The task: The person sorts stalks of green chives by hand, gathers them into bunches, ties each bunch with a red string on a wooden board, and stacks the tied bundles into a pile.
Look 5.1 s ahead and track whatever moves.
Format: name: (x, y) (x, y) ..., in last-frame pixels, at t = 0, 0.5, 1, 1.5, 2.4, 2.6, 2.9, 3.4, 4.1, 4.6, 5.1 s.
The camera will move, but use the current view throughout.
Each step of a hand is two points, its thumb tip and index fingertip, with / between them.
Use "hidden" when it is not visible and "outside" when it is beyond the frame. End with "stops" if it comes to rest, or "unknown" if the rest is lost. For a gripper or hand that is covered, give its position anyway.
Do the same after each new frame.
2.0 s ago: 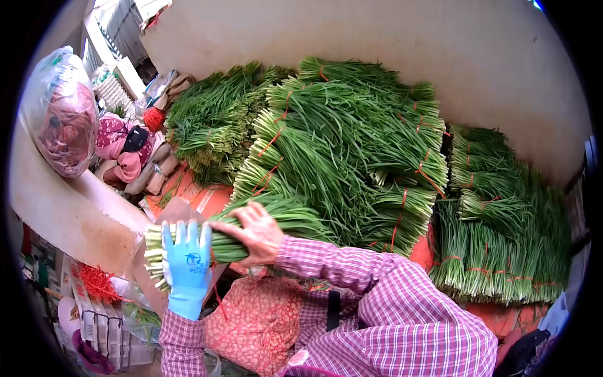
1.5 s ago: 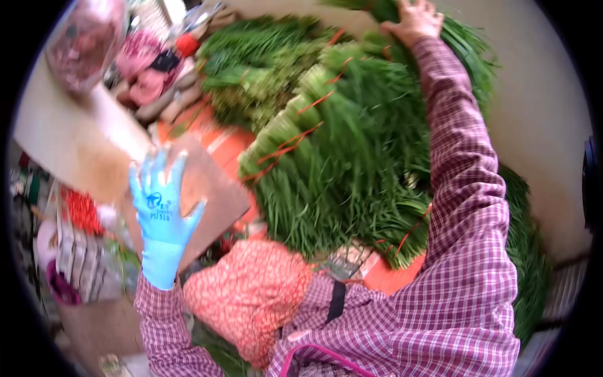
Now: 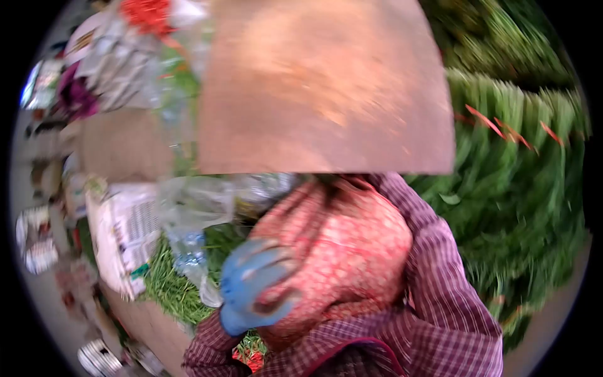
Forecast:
red string: hidden hidden hidden (259, 127) (271, 91) stops
large clear plastic bag with blue lettering: (198, 226) (198, 226) (198, 226) (199, 228) (211, 211) (221, 207) (214, 212) (211, 216) stops
left hand: (300, 290)/(294, 265) (299, 296)/(284, 278) (232, 312)/(216, 291) (216, 286)/(212, 281) (224, 289)/(215, 285) (228, 294)/(220, 289) (223, 288)/(216, 283) (255, 292)/(248, 286) (229, 275)/(226, 271) (254, 276)/(252, 278) (251, 273)/(241, 273)
right hand: (355, 149)/(356, 141) (404, 156)/(404, 147) (478, 207)/(478, 200) (265, 24)/(269, 20) (250, 273)/(247, 269) (236, 277)/(235, 272) (151, 196)/(157, 179) (179, 64)/(189, 67) (208, 265)/(204, 264) (268, 257)/(269, 249) (271, 267)/(268, 263)

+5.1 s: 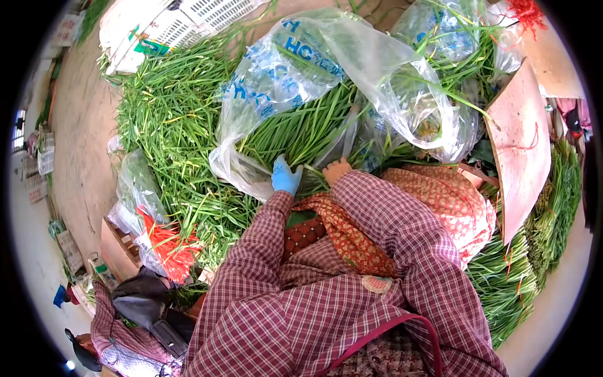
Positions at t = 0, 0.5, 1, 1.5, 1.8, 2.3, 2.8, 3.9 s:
bunch of loose green chives: (313, 130) (314, 128) (315, 126) (317, 123) (311, 123) (312, 121) (321, 120) (358, 128)
left hand: (301, 166)/(285, 155) (309, 164)/(282, 152) (308, 161)/(280, 150) (299, 155)/(294, 155) (283, 141)/(288, 151) (284, 140)/(294, 148) (300, 155)/(302, 157) (328, 168)/(323, 157)
right hand: (329, 179)/(325, 171) (335, 184)/(337, 183) (331, 184)/(333, 180) (328, 185)/(330, 174) (328, 184)/(331, 168) (310, 158)/(313, 163) (315, 145)/(311, 158) (357, 162)/(351, 164)

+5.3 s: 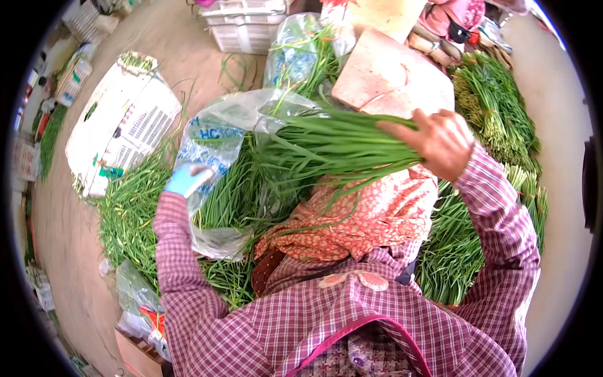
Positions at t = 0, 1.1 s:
bunch of loose green chives: (353, 143) (306, 182)
left hand: (213, 176)/(209, 173) (278, 257)/(290, 256)
right hand: (414, 129)/(394, 115) (370, 109)/(358, 100)

